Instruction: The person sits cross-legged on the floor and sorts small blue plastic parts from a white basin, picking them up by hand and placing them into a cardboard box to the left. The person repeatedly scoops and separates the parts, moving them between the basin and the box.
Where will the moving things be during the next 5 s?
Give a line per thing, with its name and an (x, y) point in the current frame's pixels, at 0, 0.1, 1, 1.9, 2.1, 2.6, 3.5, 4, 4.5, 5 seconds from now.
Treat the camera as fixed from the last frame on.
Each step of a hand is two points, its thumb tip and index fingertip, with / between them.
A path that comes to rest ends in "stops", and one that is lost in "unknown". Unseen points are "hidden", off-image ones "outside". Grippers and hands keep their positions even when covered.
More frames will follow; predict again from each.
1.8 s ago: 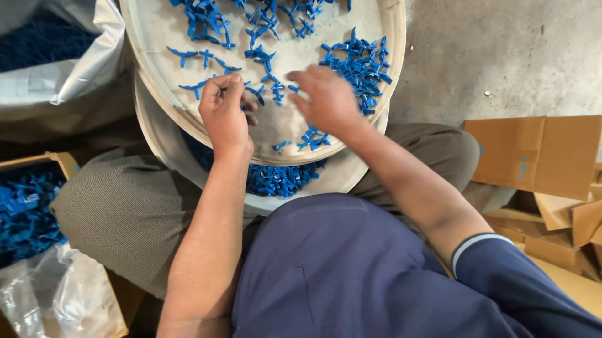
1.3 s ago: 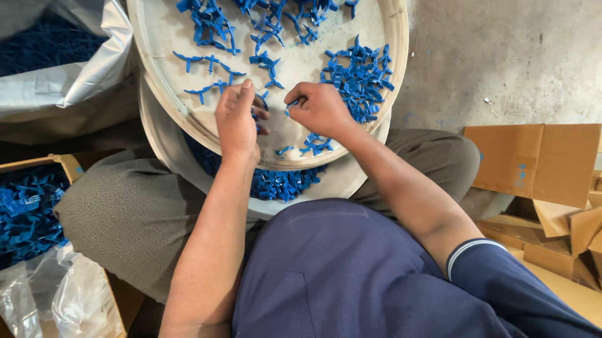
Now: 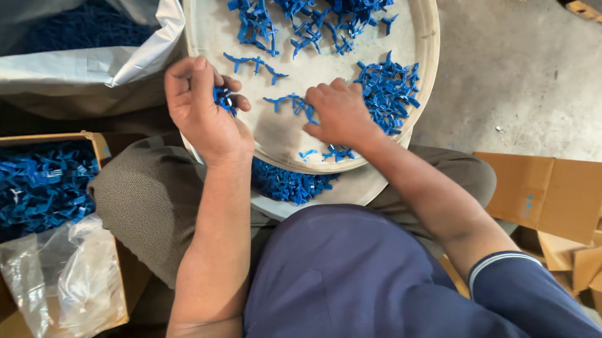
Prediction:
handful of small blue plastic parts: (223, 99) (226, 97) (240, 99) (244, 98) (245, 99) (246, 100) (244, 101) (244, 101) (241, 99) (248, 103)
blue three-pronged plastic part: (276, 101) (276, 101) (276, 101) (282, 92) (316, 81) hidden hidden hidden hidden hidden
left hand: (204, 63)/(200, 66) (210, 61)/(205, 64) (231, 61)/(225, 62) (235, 59)/(231, 62) (239, 61)/(233, 64) (241, 62)/(235, 64) (237, 64)/(231, 65) (239, 62)/(235, 64) (232, 65)/(226, 66) (225, 72)/(239, 79)
right hand: (306, 129)/(309, 101) (307, 130)/(306, 96) (300, 90)/(294, 84) (284, 69)/(283, 89) (316, 51)/(313, 74) (295, 127)/(306, 110) (297, 126)/(294, 121) (297, 131)/(300, 115) (285, 98)/(288, 89) (269, 58)/(276, 52)

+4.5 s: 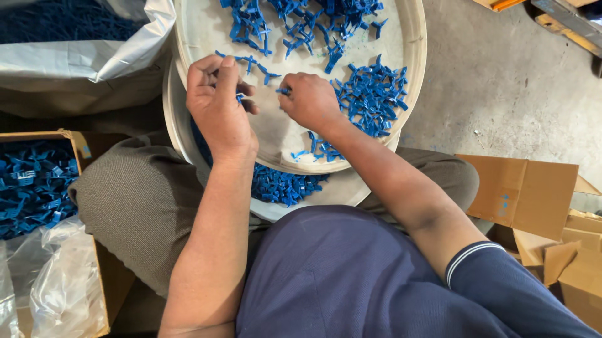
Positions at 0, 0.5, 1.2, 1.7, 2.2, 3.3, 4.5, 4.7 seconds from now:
handful of small blue plastic parts: (240, 98) (245, 102) (281, 106) (282, 112) (282, 119) hidden (264, 108) (263, 109)
left hand: (232, 63)/(226, 64) (223, 70)/(237, 78) (296, 93)/(295, 99) (313, 121)/(312, 127) (288, 99)/(285, 87) (312, 138)/(308, 138) (269, 81)/(262, 75) (269, 82)/(265, 82)
right hand: (282, 99)/(285, 89) (267, 58)/(274, 52) (301, 118)/(310, 112) (316, 95)/(325, 87) (333, 52)/(320, 23) (307, 113)/(303, 108) (291, 80)/(307, 71) (289, 83)/(298, 79)

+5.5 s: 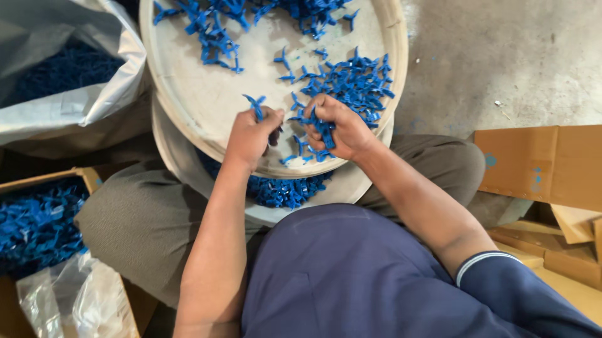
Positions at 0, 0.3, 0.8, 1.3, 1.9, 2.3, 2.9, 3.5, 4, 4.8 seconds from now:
handful of small blue plastic parts: (274, 141) (283, 146) (275, 138) (259, 117) (264, 132) (256, 131) (258, 130) (256, 120) (275, 131) (269, 136)
left hand: (279, 110)/(279, 123) (297, 135)/(300, 140) (282, 115)/(286, 119) (282, 108)/(277, 110) (266, 106)/(267, 113) (262, 107)/(260, 105) (258, 102)/(260, 103) (271, 104)/(267, 103) (290, 118)/(289, 127) (262, 105)/(276, 114)
right hand: (320, 108)/(313, 113) (323, 98)/(306, 105) (327, 68)/(329, 63) (281, 67)/(286, 58) (317, 131)/(320, 116) (314, 60)/(317, 55) (313, 77)/(308, 61) (281, 76)/(289, 66) (284, 95)/(287, 102) (296, 141)/(296, 122)

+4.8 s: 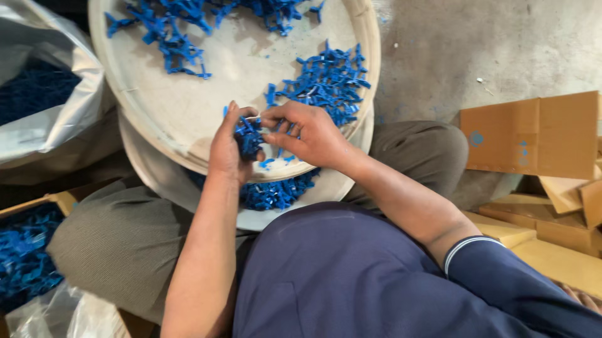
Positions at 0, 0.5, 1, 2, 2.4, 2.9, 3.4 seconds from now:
handful of small blue plastic parts: (248, 137) outside hidden hidden hidden hidden hidden
left hand: (236, 105)/(253, 113) outside (228, 90)/(199, 35) (238, 57)/(227, 52) (241, 41)/(245, 57) (278, 78)/(285, 92) (239, 46)/(245, 49)
right hand: (275, 140)/(273, 120) (321, 114)/(320, 100) (302, 152)/(287, 119) (293, 93)/(292, 77) (288, 89)/(281, 44) (283, 62)/(282, 60) (285, 74)/(276, 71)

